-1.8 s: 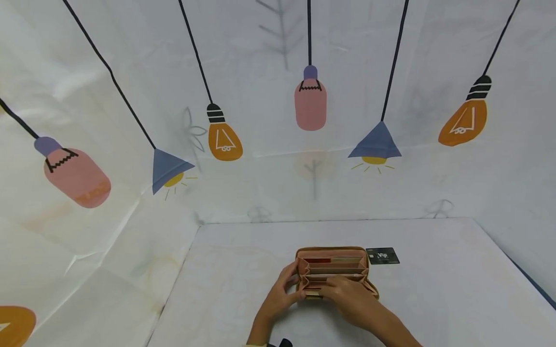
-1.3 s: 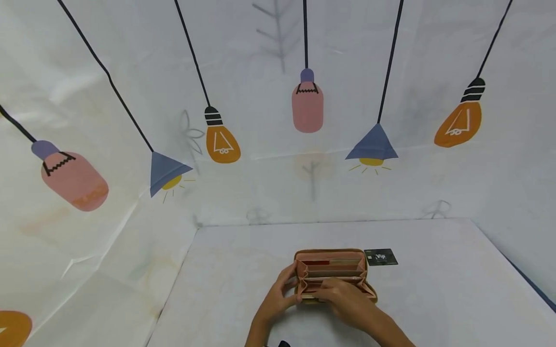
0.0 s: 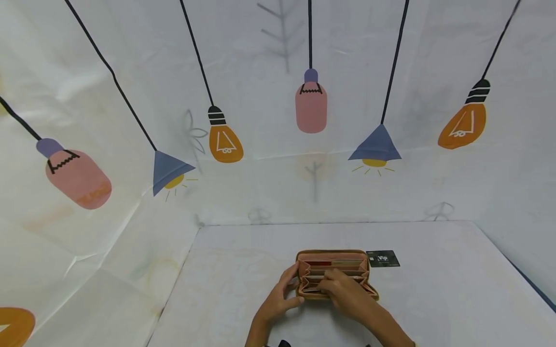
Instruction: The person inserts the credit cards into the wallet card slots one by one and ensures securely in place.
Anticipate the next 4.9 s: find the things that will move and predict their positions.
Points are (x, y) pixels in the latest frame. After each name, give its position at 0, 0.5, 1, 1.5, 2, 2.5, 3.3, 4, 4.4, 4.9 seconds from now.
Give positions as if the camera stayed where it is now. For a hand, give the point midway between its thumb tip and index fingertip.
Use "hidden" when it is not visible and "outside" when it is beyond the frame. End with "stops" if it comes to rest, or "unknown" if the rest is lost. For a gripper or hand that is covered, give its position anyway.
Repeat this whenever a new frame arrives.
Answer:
right hand: (322, 297) (321, 294) (320, 294) (321, 295) (321, 294) (320, 295) (378, 276) (411, 267) (392, 260) (389, 262)

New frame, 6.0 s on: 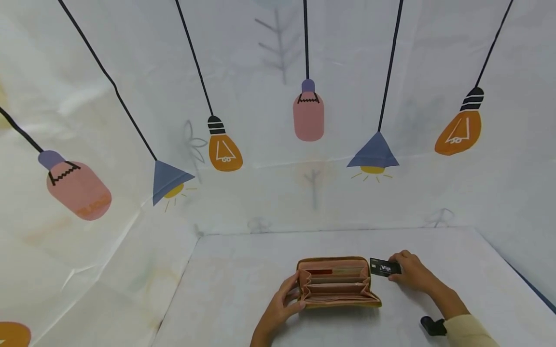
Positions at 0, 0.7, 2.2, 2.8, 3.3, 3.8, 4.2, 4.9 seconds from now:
black VIP card: (385, 268) (385, 267) (387, 270) (388, 266) (361, 273) (353, 278) (346, 281) (339, 285)
right hand: (393, 275) (394, 273) (397, 272) (400, 270) (373, 282) (363, 285) (356, 290) (348, 294)

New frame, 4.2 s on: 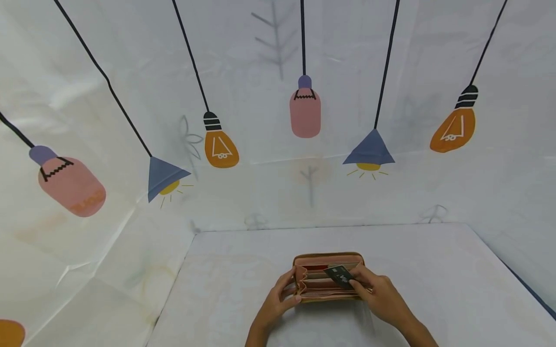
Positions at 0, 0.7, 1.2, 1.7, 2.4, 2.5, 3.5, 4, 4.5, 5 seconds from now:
black VIP card: (341, 277) (335, 280) (337, 283) (346, 286) (349, 292) (349, 295) stops
right hand: (351, 285) (344, 289) (348, 292) (353, 291) (362, 297) (363, 298) stops

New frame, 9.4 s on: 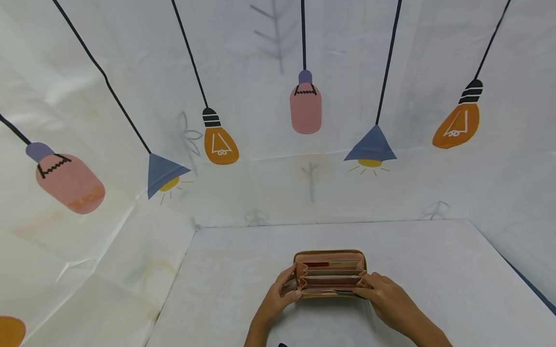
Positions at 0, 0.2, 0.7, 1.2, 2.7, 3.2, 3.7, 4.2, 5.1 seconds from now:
right hand: (361, 297) (361, 297) (359, 297) (361, 298) (360, 297) (359, 296) (358, 296) (357, 297) (348, 297)

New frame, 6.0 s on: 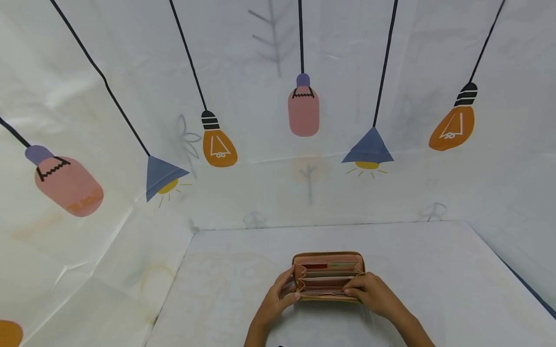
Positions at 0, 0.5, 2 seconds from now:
right hand: (346, 298) (346, 298) (372, 304)

